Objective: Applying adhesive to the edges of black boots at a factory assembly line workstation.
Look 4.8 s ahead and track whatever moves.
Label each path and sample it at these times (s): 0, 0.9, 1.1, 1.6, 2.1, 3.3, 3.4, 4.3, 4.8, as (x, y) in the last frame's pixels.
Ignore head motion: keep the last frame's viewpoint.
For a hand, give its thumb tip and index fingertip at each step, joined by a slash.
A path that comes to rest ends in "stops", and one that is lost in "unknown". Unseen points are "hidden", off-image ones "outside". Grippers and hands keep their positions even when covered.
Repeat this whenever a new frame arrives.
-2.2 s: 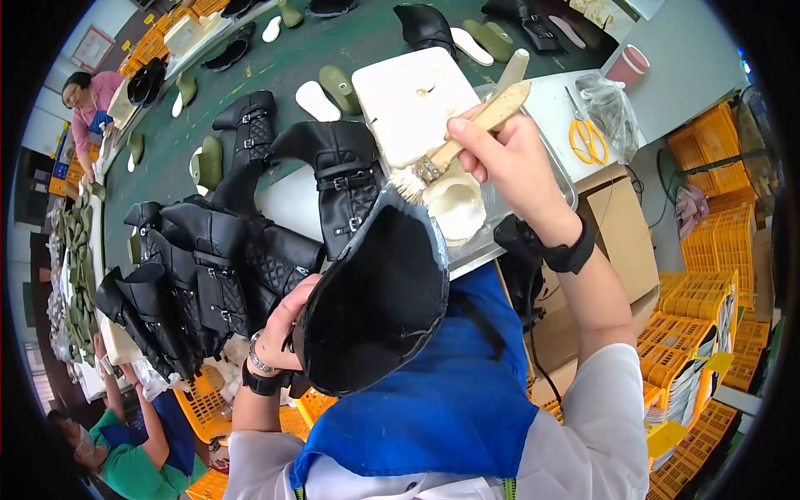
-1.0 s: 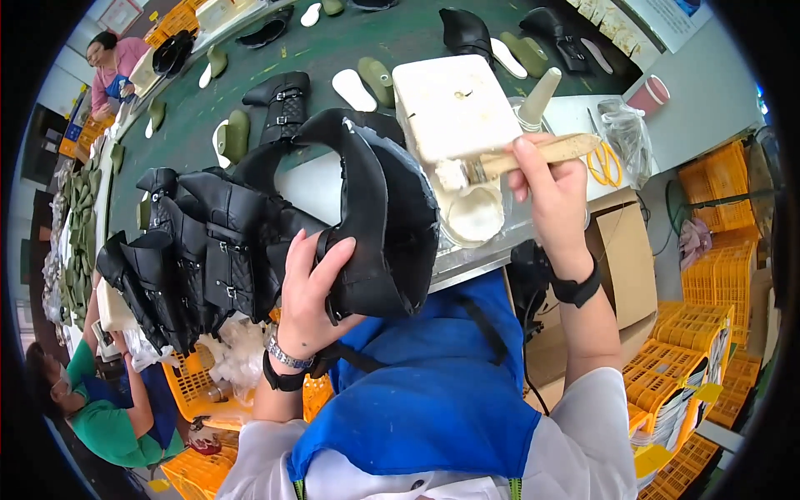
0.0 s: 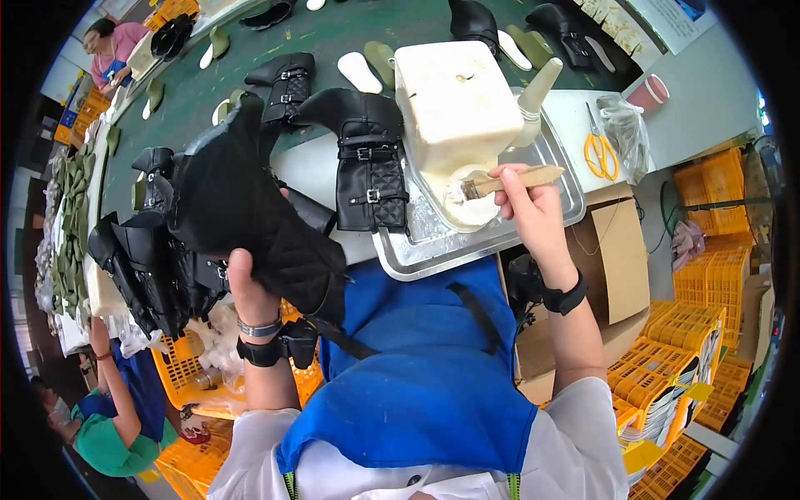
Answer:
wooden-handled glue brush: (506, 182) (531, 151) (506, 131) (504, 137) (466, 185) (453, 217) (455, 215) (456, 234) (587, 153)
black buckled boot upper: (250, 219) (359, 171) (369, 173) (360, 174) (331, 166) (286, 177) (285, 173) (303, 170) (287, 182)
left hand: (244, 246)/(252, 203) (368, 242)/(342, 176) (371, 246)/(352, 179) (356, 244)/(338, 181) (333, 239)/(313, 180) (306, 230)/(274, 210) (306, 229)/(273, 209) (306, 219)/(293, 212) (257, 231)/(280, 182)
right hand: (505, 173)/(491, 178) (545, 133)/(523, 142) (500, 119)/(491, 120) (493, 123)/(483, 127) (453, 179)/(452, 181) (451, 198)/(435, 210) (450, 201)/(436, 210) (438, 236)/(432, 232) (611, 145)/(588, 141)

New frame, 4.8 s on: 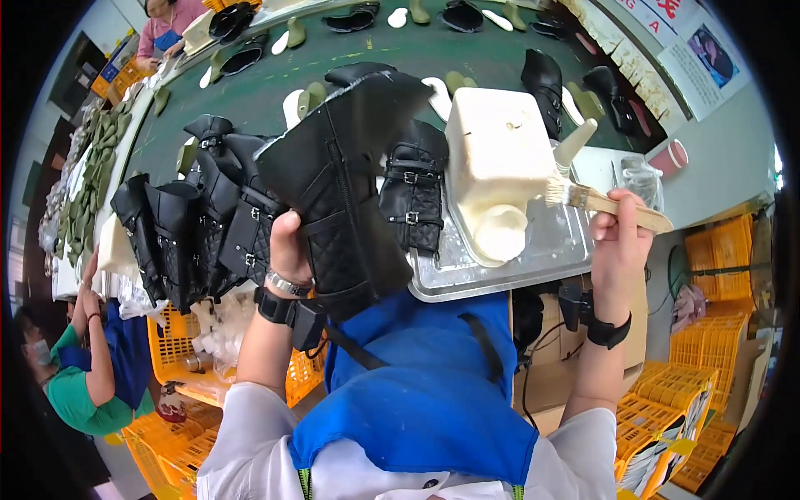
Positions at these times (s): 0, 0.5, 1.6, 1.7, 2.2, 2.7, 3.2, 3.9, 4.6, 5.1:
wooden-handled glue brush: (606, 205) (603, 170) (481, 209) (494, 212) (515, 221) (561, 183) (511, 216) (506, 221) stops
black buckled boot upper: (340, 187) (414, 277) (425, 304) (427, 304) (414, 283) (401, 265) (317, 200) (388, 167) (180, 46) (158, 129)
left hand: (305, 226)/(332, 186) (356, 298)/(390, 245) (387, 314)/(425, 271) (383, 312)/(420, 271) unknown
right hand: (627, 200)/(609, 195) (608, 161)/(590, 160) (464, 222)/(464, 219) (475, 222)/(475, 220) (504, 226)/(511, 228) (551, 183)/(545, 184) (514, 227)/(519, 215) (459, 248)/(460, 222) (578, 248)/(576, 231) (635, 344)/(635, 342)

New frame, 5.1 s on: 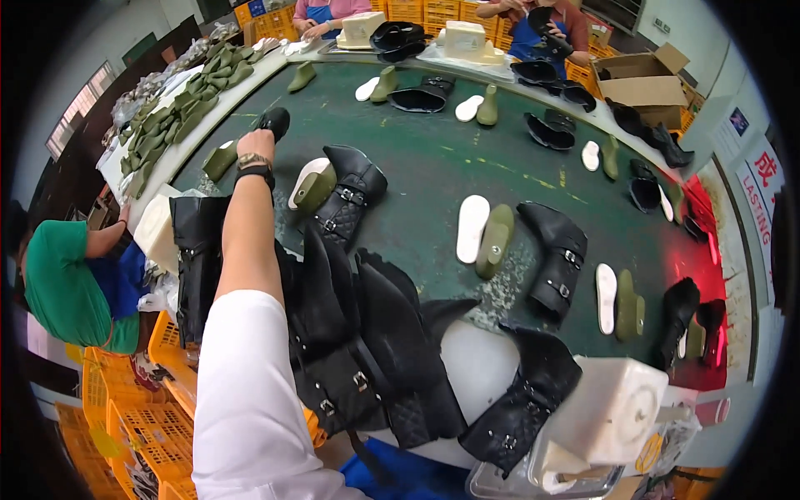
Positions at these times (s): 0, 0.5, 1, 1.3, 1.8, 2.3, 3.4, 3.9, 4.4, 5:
wooden-handled glue brush: (575, 475) (575, 475) (575, 475) (575, 475) (575, 475) (575, 475) (575, 475) (575, 475) (575, 475) (585, 457)
black buckled boot upper: (271, 124) (278, 150) (291, 149) stops
black buckled boot upper: (428, 397) (428, 397) (428, 397) (428, 397) (428, 397) (422, 377) (605, 424) (506, 488) (495, 481) (444, 453)
black buckled boot upper: (369, 356) (369, 356) (369, 356) (369, 356) (369, 356) (374, 338) (396, 345) stops
left hand: (263, 139)/(264, 142) (270, 168)/(264, 165) (446, 116)/(462, 90) (499, 443)/(548, 426) (426, 425)/(439, 407) (356, 374)/(339, 340) (392, 405)/(412, 380) outside/(511, 449) outside/(464, 445) (378, 474)/(472, 433)
right hand: outside outside outside outside outside (417, 431)/(426, 399) (566, 495)/(590, 471) outside outside/(521, 499) (580, 460)/(585, 455)

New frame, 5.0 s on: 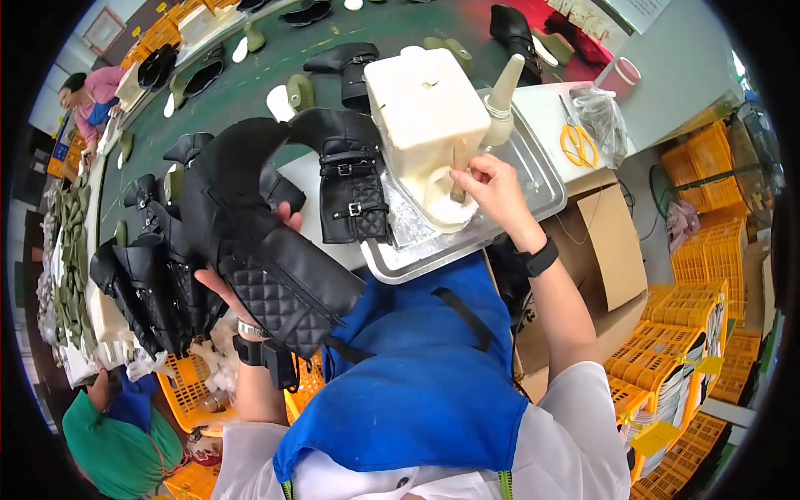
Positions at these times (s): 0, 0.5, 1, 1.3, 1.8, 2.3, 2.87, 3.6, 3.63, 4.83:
wooden-handled glue brush: (459, 172) (498, 182) (481, 150) (471, 164) (465, 153) (461, 152) (438, 132) (410, 175) (412, 169) (423, 171)
black buckled boot upper: (262, 237) (305, 245) (379, 277) (377, 283) (377, 269) (365, 243) (364, 237) (325, 202) (325, 201) (309, 185)
left hand: (201, 269)/(266, 207) (267, 304)/(279, 247) (310, 316)/(353, 270) (302, 327)/(339, 280) (328, 331)/(332, 235) (336, 301)/(318, 231) (329, 299)/(310, 232) (308, 261)/(288, 219) (308, 262)/(287, 220) (289, 234)/(294, 216)
right hand: (455, 178)/(464, 173) (490, 177)/(496, 176) (483, 141)/(467, 143) (455, 171)/(448, 165) (449, 157)/(449, 156) (449, 140)/(449, 150) (425, 124)/(425, 130) (400, 168)/(398, 176) (401, 165)/(400, 172) (419, 157)/(411, 167)

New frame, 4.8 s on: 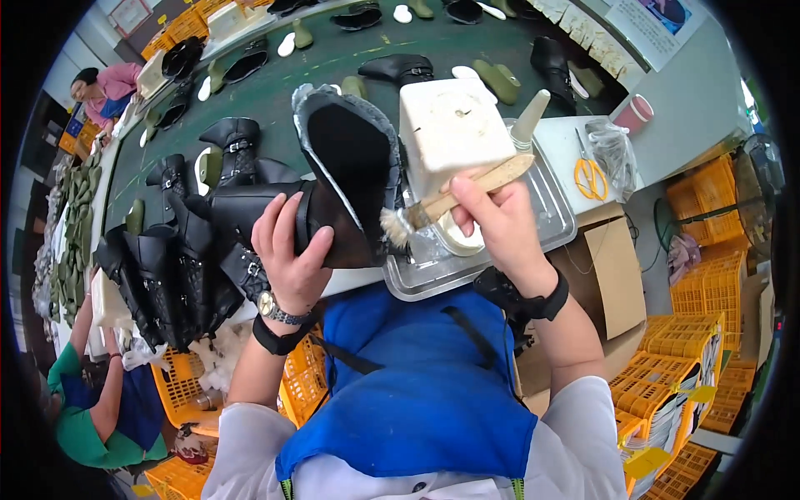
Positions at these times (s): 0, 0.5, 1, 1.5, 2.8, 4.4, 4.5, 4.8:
wooden-handled glue brush: (456, 196) (458, 197) (548, 151) (481, 164) (428, 210) (458, 218) stops
black buckled boot upper: (331, 194) (343, 204) (293, 217) (380, 291) (392, 304) (302, 215) (304, 214) (281, 215)
left hand: (315, 240)/(327, 224) (335, 249)/(336, 228) (250, 240)/(281, 204) (337, 289)/(355, 238) (327, 301)/(368, 265) (299, 252)/(297, 211) (299, 253)/(294, 210) (302, 265)/(286, 232)
right hand: (455, 182)/(445, 191) (442, 194)/(443, 188) (562, 140)/(543, 141) (471, 160)/(457, 157) (413, 216)/(413, 219) (407, 255)/(389, 233) (400, 252)/(390, 225) (363, 255)/(361, 214)

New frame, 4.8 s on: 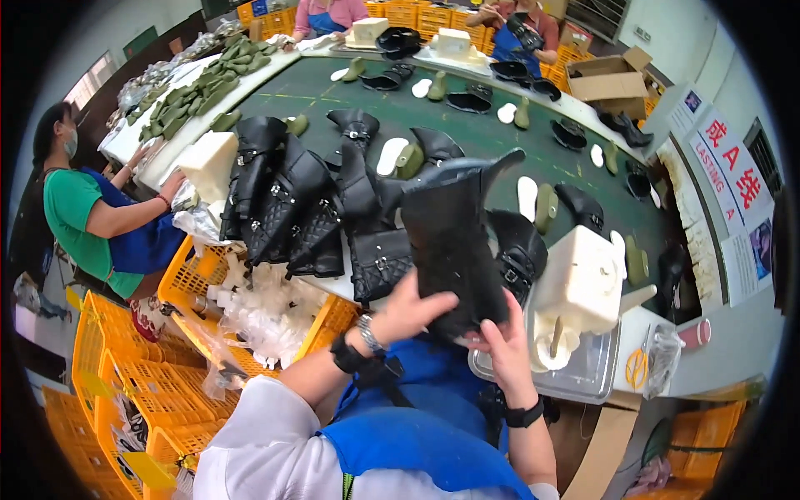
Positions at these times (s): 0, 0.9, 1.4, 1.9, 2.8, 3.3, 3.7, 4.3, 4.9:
black buckled boot upper: (452, 250) (413, 233) (399, 233) stops
black buckled boot upper: (519, 256) (519, 256) (512, 276) (507, 289) (525, 296) (501, 329) (524, 314) (528, 308) (534, 308)
left hand: (449, 299)/(447, 265) (399, 279)/(405, 231) (504, 276)/(487, 245) (486, 274)/(474, 266) (512, 337)/(516, 282) (530, 332)/(544, 282) (530, 337)/(554, 278) (504, 367)/(539, 307) (521, 316)/(537, 252)
right hand: (487, 322)/(500, 292) (491, 332)/(495, 316) (505, 356)/(507, 343) (508, 340)/(521, 321) (488, 322)/(502, 300) (492, 325)/(497, 313) (512, 321)/(514, 309) (517, 327)/(514, 317) (531, 324)/(526, 309)

